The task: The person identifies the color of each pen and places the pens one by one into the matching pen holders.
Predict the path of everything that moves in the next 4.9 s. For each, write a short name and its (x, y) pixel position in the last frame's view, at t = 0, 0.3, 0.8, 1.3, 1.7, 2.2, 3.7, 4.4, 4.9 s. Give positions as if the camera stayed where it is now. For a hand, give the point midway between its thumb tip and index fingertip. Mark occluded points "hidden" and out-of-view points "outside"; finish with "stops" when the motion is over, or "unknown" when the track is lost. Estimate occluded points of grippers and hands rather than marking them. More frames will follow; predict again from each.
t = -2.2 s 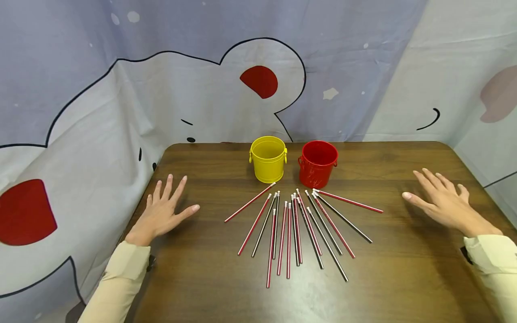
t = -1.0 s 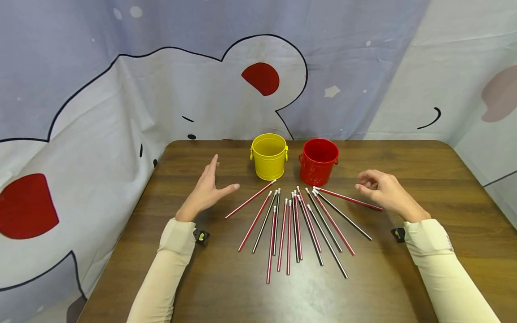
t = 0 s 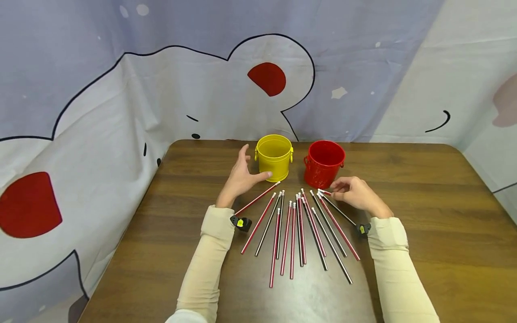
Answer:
red striped pencil: (351, 201) (351, 201) (351, 201) (351, 206) (352, 207) (346, 203) (332, 181) (324, 177) (318, 164)
left hand: (259, 159) (261, 155) (268, 154) (268, 152) (271, 157) stops
right hand: (331, 192) (330, 193) (331, 197) (331, 201) (331, 200) (329, 193) (331, 168) (326, 164) (320, 151)

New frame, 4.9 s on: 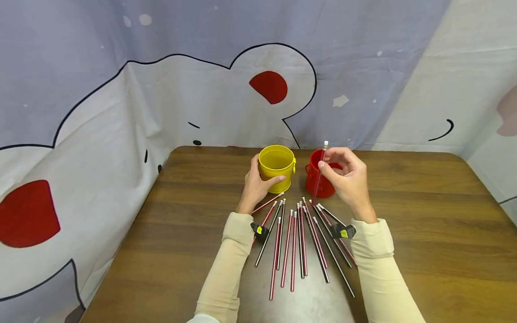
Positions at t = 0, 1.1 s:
red striped pencil: (320, 173) (294, 134)
right hand: (322, 160) (296, 119)

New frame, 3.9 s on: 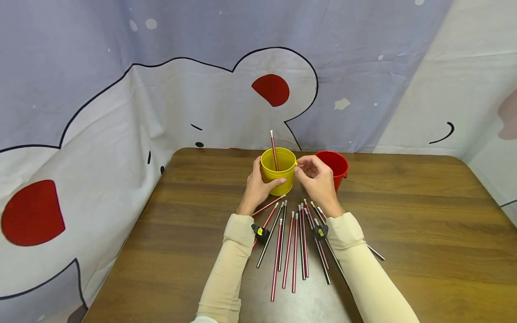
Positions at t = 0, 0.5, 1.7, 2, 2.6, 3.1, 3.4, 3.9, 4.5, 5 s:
red striped pencil: hidden (340, 240) (340, 240) (340, 240) (340, 240) (339, 240) (340, 238) (336, 229) (331, 209) (329, 195)
right hand: (296, 166) (310, 182) (324, 214) (325, 216) (325, 218) (324, 219) (321, 215) (323, 203) (327, 185) (330, 177)

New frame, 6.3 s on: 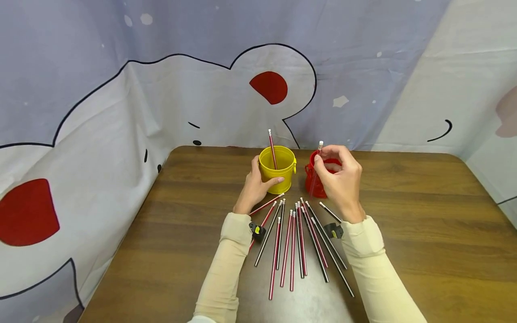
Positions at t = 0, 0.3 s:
red striped pencil: (316, 170) (306, 158)
right hand: (318, 155) (307, 140)

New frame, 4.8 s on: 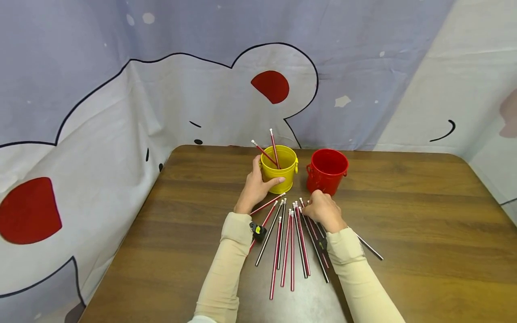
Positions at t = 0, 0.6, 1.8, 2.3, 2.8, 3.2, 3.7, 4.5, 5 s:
red striped pencil: (315, 233) (314, 231) (307, 207) (305, 191) (303, 188) (300, 189) (297, 185) (293, 151) (289, 137)
right hand: (307, 211) (303, 210) (301, 187) (303, 177) (303, 175) (300, 177) (298, 170) (293, 137) (288, 122)

